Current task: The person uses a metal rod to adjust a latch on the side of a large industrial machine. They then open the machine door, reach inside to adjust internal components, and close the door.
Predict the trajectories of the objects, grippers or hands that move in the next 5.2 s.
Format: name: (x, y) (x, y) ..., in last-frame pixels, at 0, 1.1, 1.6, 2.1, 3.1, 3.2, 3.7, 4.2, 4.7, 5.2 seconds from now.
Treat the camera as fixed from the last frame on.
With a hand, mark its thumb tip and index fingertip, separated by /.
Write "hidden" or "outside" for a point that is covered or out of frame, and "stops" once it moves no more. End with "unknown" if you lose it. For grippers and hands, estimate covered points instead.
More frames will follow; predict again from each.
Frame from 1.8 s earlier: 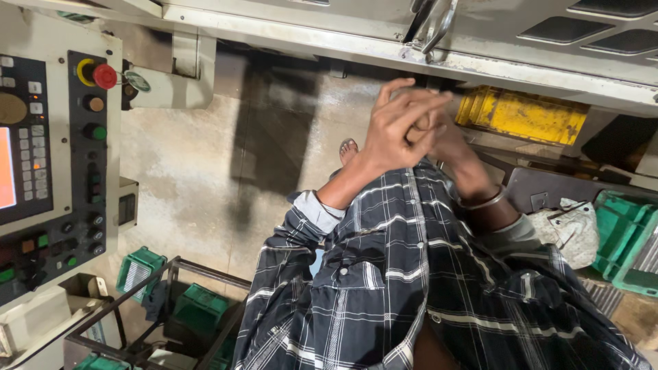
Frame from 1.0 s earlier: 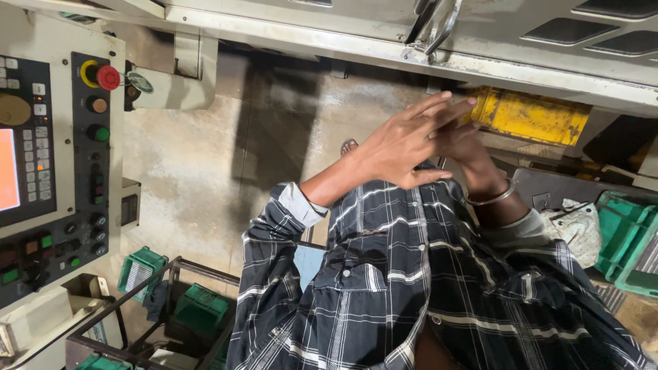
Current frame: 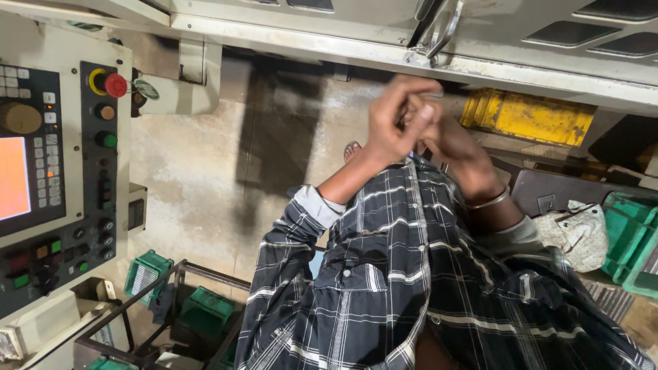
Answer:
left hand: (431, 103)/(433, 84) (459, 123)/(461, 91) (425, 94)/(426, 72) (426, 83)/(443, 89) (432, 105)/(438, 100) (433, 101)/(441, 104) (426, 97)/(451, 86) (412, 102)/(424, 80) (380, 113)/(386, 86) (397, 108)/(398, 103)
right hand: (412, 122)/(393, 111) (440, 87)/(404, 99) (423, 90)/(400, 99) (448, 85)/(433, 108) (457, 81)/(450, 105) (457, 79)/(450, 105) (468, 78)/(449, 118) (428, 71)/(426, 112) (383, 78)/(396, 117) (412, 88)/(399, 127)

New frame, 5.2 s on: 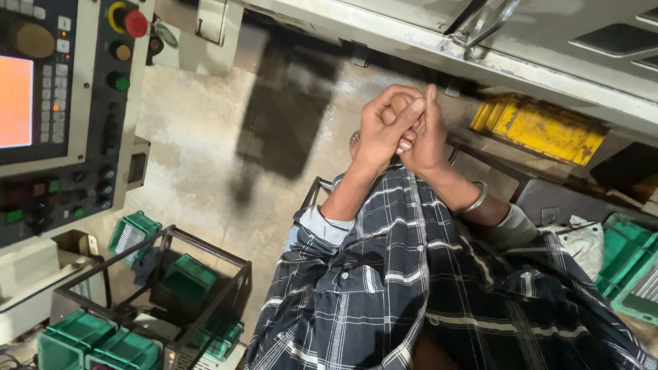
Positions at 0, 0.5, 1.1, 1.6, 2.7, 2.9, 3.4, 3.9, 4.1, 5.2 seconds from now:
left hand: (419, 104)/(421, 99) (424, 98)/(446, 75) (447, 102)/(443, 73) (429, 89)/(433, 94) (442, 106)/(441, 91) (446, 112)/(445, 89) (440, 128)/(428, 86) (428, 118)/(426, 88) (430, 125)/(428, 97) (332, 163)/(302, 138)
right hand: (437, 84)/(418, 123) (473, 62)/(456, 116) (484, 60)/(462, 110) (452, 82)/(448, 117) (508, 91)/(499, 116) (482, 124)/(491, 105) (451, 135)/(466, 116) (461, 134)/(472, 117) (462, 138)/(472, 126) (347, 147)/(330, 140)

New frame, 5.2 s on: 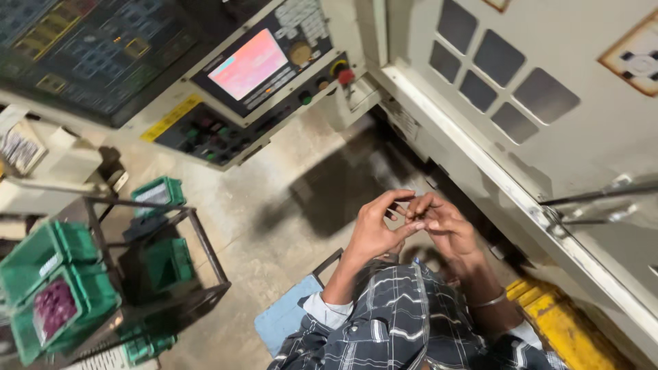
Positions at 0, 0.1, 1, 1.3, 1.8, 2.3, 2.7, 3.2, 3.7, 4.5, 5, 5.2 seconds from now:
left hand: (420, 227)/(411, 194) (408, 219)/(398, 192) (458, 233)/(450, 212) (448, 207)/(438, 196) (488, 223)/(489, 216) (529, 342)/(530, 337) outside outside outside outside outside outside
right hand: (433, 224)/(422, 211) (417, 219)/(404, 213) (443, 205)/(438, 204) (439, 211)/(430, 202) (471, 262)/(470, 259) outside outside outside outside outside outside outside

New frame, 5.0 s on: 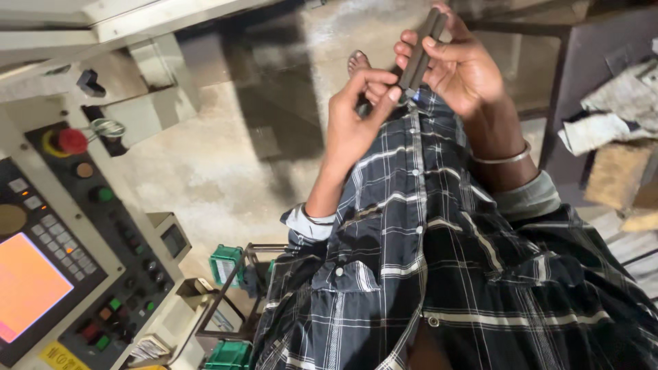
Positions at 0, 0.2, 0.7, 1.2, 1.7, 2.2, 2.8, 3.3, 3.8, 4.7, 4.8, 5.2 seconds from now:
dark cylindrical metal rod: (416, 49) (416, 45) (403, 49) (401, 51) (403, 57) (412, 57) (421, 55) (411, 62) (393, 78) (396, 85) (395, 84) (402, 77)
dark cylindrical metal rod: (426, 51) (425, 49) (412, 52) (409, 53) (411, 57) (420, 57) (429, 55) (420, 63) (407, 74) (409, 85) (407, 84) (416, 75)
left hand: (399, 91)/(394, 78) (398, 101)/(397, 89) (378, 103)/(394, 82) (374, 106)/(383, 81) (371, 92)/(378, 74) (359, 73)/(357, 70) (346, 61)/(340, 48) (374, 66)/(364, 46) (397, 82)/(382, 56) (392, 89)/(387, 65) (391, 87)/(387, 63) (398, 84)/(388, 51)
right hand: (429, 38)/(434, 2) (426, 36)/(427, 1) (417, 37)/(418, 3) (410, 30)/(401, 32) (412, 31)/(407, 26) (425, 32)/(414, 29) (443, 25)/(432, 21) (415, 48)/(420, 11) (399, 97)/(408, 30) (402, 115)/(402, 51) (403, 116)/(403, 52) (404, 104)/(415, 32)

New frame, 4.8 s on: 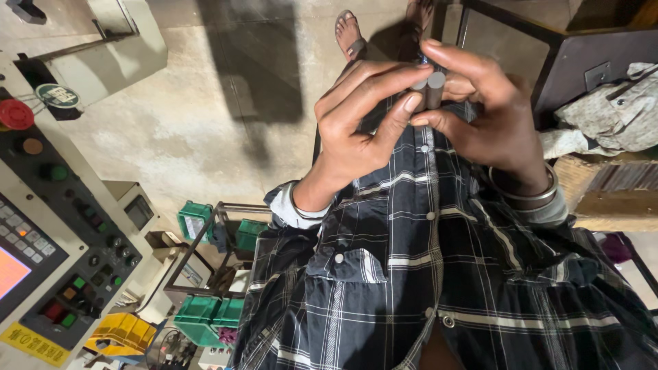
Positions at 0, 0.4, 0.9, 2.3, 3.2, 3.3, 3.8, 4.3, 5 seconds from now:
dark cylindrical metal rod: (419, 87) (428, 79) (437, 39) (367, 46) (361, 72) (366, 71) (343, 101) (343, 79) (349, 78)
dark cylindrical metal rod: (434, 89) (446, 79) (452, 39) hidden (443, 78) (447, 77) (455, 76) (428, 85) (420, 98)
left hand: (417, 92)/(419, 65) (423, 87)/(418, 47) (428, 99)/(437, 75) (362, 85)/(375, 95) (361, 117)/(371, 82) (364, 121)/(376, 86) (362, 128)/(365, 120) (401, 102)/(384, 65) (379, 78)/(389, 75)
right hand: (418, 119)/(435, 50) (422, 108)/(455, 29) (431, 47)/outside (407, 62)/(417, 47) (425, 97)/(413, 63) (426, 97)/(417, 63) (430, 108)/(422, 72) (406, 111)/(398, 78) (403, 124)/(392, 94)

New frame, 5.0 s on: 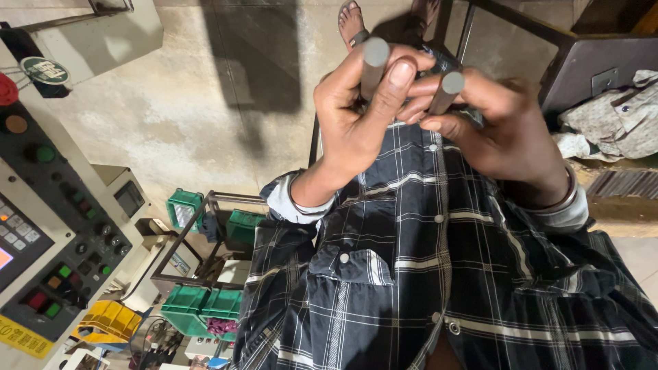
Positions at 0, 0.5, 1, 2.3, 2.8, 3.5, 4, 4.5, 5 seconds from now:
dark cylindrical metal rod: (372, 72) (405, 129) (422, 133) (406, 68) (374, 46) (383, 56) (386, 59) (384, 58) (395, 67)
dark cylindrical metal rod: (444, 97) (451, 127) (463, 127) (470, 61) (433, 50) (458, 37) (460, 42) (474, 47) (452, 69)
left hand: (406, 73)/(414, 70) (432, 156)/(436, 94) (423, 149)/(449, 90) (390, 73)/(412, 26) (350, 4)/(353, 12) (365, 6)/(401, 14) (366, 7)/(405, 15) (387, 21)/outside (441, 76)/(427, 3)
right hand: (423, 123)/(415, 91) (459, 92)/(437, 84) (452, 101)/(446, 99) (480, 85)/(476, 55) (445, 86)/(432, 42) (467, 68)/(452, 34) (470, 73)/(456, 34) (465, 61)/(484, 25) (442, 62)/(469, 42)

